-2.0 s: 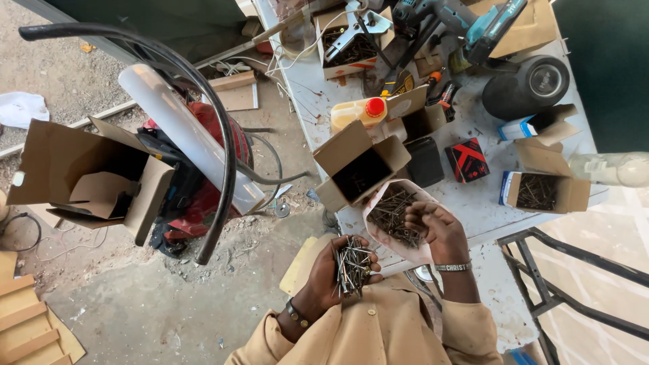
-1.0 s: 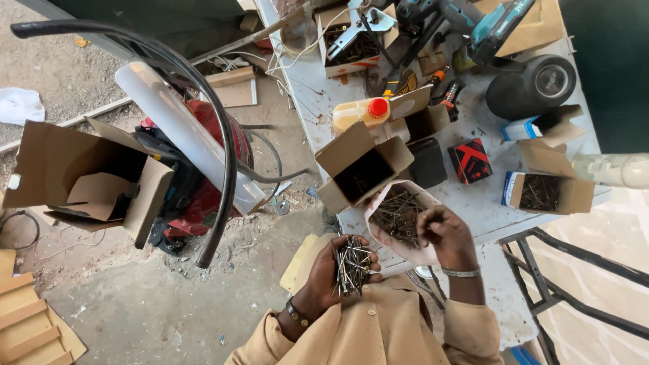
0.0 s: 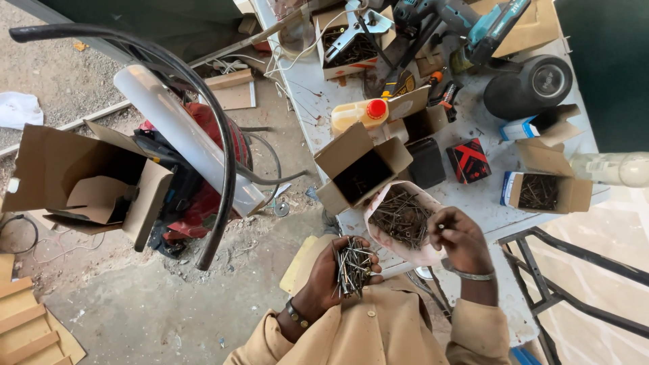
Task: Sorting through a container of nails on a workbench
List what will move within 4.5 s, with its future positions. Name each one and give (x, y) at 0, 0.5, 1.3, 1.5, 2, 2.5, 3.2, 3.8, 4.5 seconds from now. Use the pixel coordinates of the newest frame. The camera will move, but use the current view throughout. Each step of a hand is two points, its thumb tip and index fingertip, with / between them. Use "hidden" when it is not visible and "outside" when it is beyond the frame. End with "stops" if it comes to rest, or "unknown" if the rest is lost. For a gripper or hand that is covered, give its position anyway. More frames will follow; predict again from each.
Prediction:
few small dark nails: (440, 229) hidden hidden hidden (433, 234) hidden hidden (419, 221) (422, 217)
right hand: (443, 233)/(438, 224) (420, 223)/(420, 222) (411, 223)/(417, 223) (412, 221)/(414, 221) (437, 228)/(437, 230) (406, 225)/(411, 225) (401, 219)/(406, 220) (407, 222)/(407, 218) (413, 218)/(410, 222)

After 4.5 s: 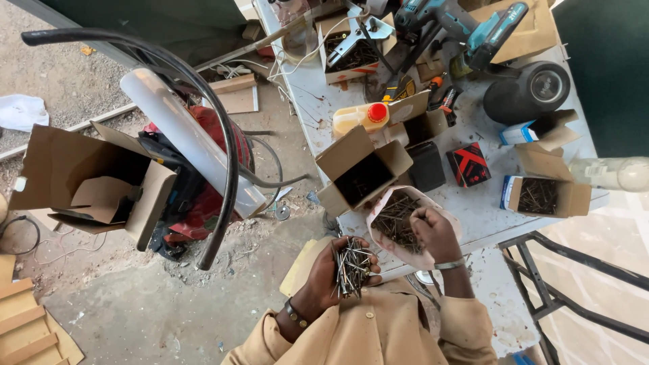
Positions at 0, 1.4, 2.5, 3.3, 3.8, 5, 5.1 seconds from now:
few small dark nails: (422, 219) hidden (433, 230) (438, 239) hidden hidden hidden
right hand: (413, 220)/(409, 224) (411, 223)/(417, 230) (433, 221)/(427, 216) (443, 235)/(433, 226) (419, 237)/(423, 238) (431, 227)/(431, 232) (421, 227)/(417, 228)

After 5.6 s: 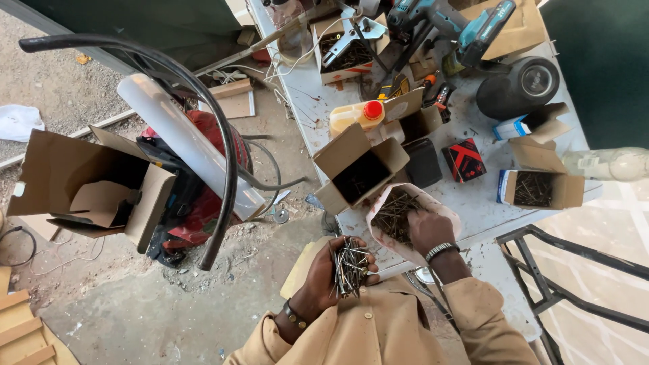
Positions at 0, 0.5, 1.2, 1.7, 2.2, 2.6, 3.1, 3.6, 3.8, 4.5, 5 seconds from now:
handful of long silver nails: (349, 267) (346, 267) (342, 268) (343, 270) (352, 275) (355, 276) (360, 278) (359, 275) (360, 274) (353, 272) (351, 266)
left hand: (345, 238)/(363, 246) (341, 239)/(359, 246) (338, 238)/(356, 247) (340, 240)/(358, 248) (346, 244)/(367, 253) (348, 247)/(369, 254) (353, 248)/(373, 256) (351, 246)/(371, 253) (352, 244)/(372, 251) (346, 243)/(366, 250) (344, 238)/(362, 242)
right hand: (415, 222)/(415, 223) (454, 239)/(453, 241) (429, 224)/(425, 228) (422, 230)/(422, 230) (406, 228)/(410, 225) (406, 225)/(413, 227) (414, 215)/(403, 219) (404, 227)/(406, 226) (399, 225)/(407, 229) (436, 136)/(429, 132) (445, 155)/(426, 162)

